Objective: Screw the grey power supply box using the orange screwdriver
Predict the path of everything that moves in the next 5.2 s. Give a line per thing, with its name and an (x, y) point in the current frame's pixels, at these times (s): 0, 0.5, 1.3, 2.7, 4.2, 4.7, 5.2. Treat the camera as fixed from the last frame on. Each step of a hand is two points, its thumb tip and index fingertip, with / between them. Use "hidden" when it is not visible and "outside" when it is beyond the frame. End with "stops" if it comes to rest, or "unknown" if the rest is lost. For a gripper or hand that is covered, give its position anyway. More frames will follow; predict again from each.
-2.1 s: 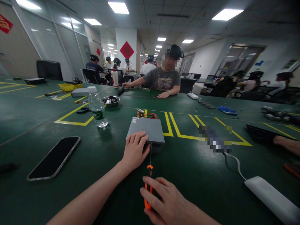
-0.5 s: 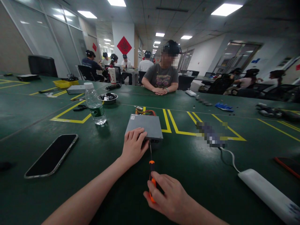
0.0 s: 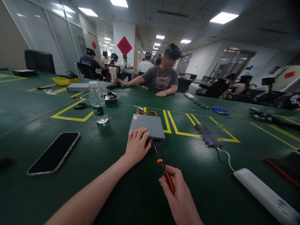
right hand: (164, 178)/(164, 169) (160, 165)/(155, 169) (163, 168)/(156, 170) (168, 166)/(161, 170) (161, 193)/(155, 181) (161, 200)/(154, 185) (161, 198)/(152, 185)

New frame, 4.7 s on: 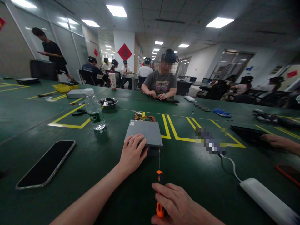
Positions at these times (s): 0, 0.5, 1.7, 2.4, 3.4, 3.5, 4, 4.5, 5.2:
right hand: (157, 218)/(150, 200) (157, 216)/(147, 200) (158, 213)/(160, 204) (158, 217)/(153, 196) (157, 217)/(160, 198) (159, 218)/(162, 199) (160, 216)/(161, 200) (161, 213)/(157, 198) (157, 213)/(151, 198)

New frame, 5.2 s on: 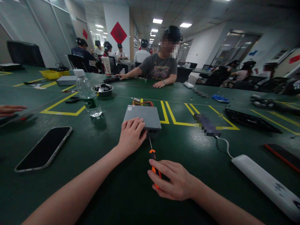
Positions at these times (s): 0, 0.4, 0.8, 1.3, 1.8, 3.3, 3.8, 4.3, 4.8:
right hand: (156, 185)/(150, 174) (152, 185)/(150, 173) (151, 187)/(147, 175) (150, 187)/(146, 175) (149, 187)/(145, 175) (149, 183)/(150, 176) (149, 190)/(149, 177) stops

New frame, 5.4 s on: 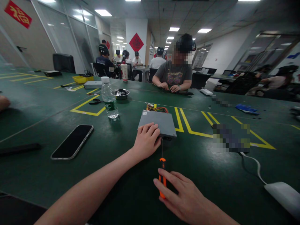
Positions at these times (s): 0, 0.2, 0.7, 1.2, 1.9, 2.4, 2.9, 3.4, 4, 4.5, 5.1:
orange and black screwdriver: (163, 169) (166, 168) (165, 168) (164, 168) (167, 168) (176, 176) (180, 170) (179, 169) (171, 170) (171, 170) (174, 170)
right hand: (165, 195)/(157, 182) (166, 196)/(165, 185) (164, 198)/(163, 185) (166, 197)/(161, 182) (166, 196)/(168, 186) (180, 208)/(174, 191) (181, 197)/(177, 184) (181, 196)/(176, 184) (170, 196)/(165, 184) (170, 194)/(165, 183) (171, 196)/(172, 188)

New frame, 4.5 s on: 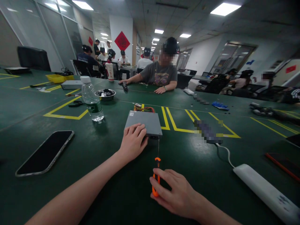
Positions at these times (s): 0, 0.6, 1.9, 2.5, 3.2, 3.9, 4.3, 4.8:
orange and black screwdriver: (157, 168) (160, 168) (166, 169) (165, 168) (165, 168) (168, 167) (168, 166) (166, 166)
right hand: (157, 192)/(152, 181) (157, 194)/(158, 186) (168, 186)/(166, 179) (165, 171)/(165, 172) (163, 168)/(163, 171) (167, 171)/(168, 165) (166, 179)/(167, 163) (166, 180)/(166, 167)

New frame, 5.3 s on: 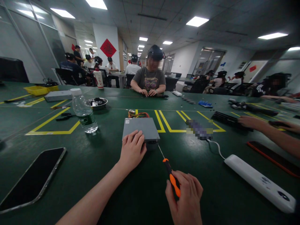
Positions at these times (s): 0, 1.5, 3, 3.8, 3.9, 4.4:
orange and black screwdriver: (169, 168) (168, 169) (159, 168) (156, 168) (159, 166) (157, 169)
right hand: (170, 184)/(171, 173) (168, 181)/(172, 170) (163, 180)/(159, 170) (159, 184)/(159, 170) (163, 180)/(160, 170) (161, 183)/(156, 172)

